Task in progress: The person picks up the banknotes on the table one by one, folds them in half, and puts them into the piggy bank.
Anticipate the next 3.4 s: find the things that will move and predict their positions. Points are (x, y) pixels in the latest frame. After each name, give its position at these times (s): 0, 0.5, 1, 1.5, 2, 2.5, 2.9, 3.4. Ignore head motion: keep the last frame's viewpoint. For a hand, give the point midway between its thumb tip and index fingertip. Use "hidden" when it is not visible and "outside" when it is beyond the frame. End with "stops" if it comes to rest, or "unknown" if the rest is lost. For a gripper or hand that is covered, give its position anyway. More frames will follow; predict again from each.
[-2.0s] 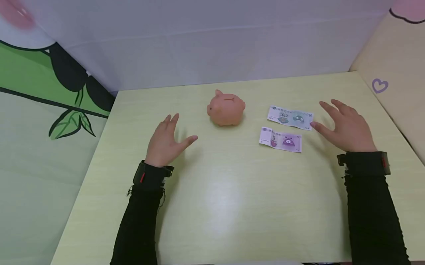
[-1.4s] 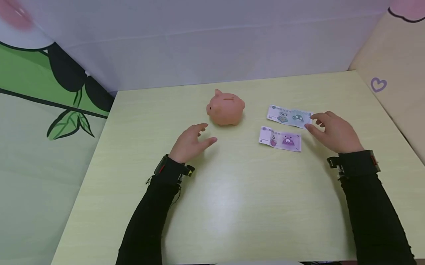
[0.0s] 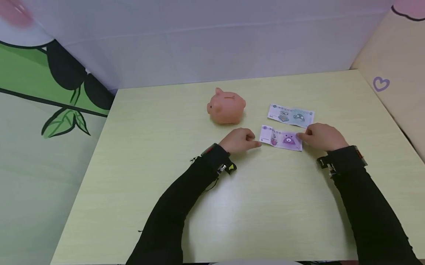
purple toy banknote: (281, 138) (281, 138) (285, 125) (281, 122) (276, 113) (268, 104) (259, 99) (250, 104)
left hand: (251, 142) (258, 132) (259, 132) (256, 128) (248, 123) (238, 118) (229, 114) (220, 115)
right hand: (295, 140) (295, 128) (294, 127) (290, 121) (286, 111) (278, 102) (272, 97) (264, 101)

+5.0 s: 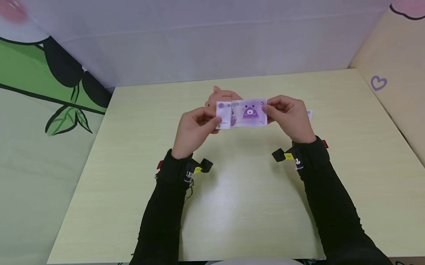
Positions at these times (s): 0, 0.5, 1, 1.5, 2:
purple toy banknote: (242, 113) (243, 116) (245, 117) (250, 109) (252, 98)
left hand: (214, 118) (223, 121) (229, 122) (236, 115) (242, 105)
right hand: (256, 108) (253, 110) (250, 113) (251, 106) (253, 96)

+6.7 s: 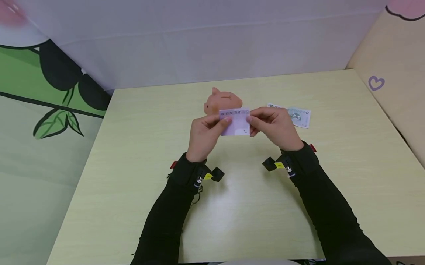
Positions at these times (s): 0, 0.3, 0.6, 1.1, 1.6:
purple toy banknote: (235, 122) (235, 120) (238, 117) (242, 108) (244, 109)
right hand: (241, 120) (242, 119) (244, 115) (248, 107) (248, 108)

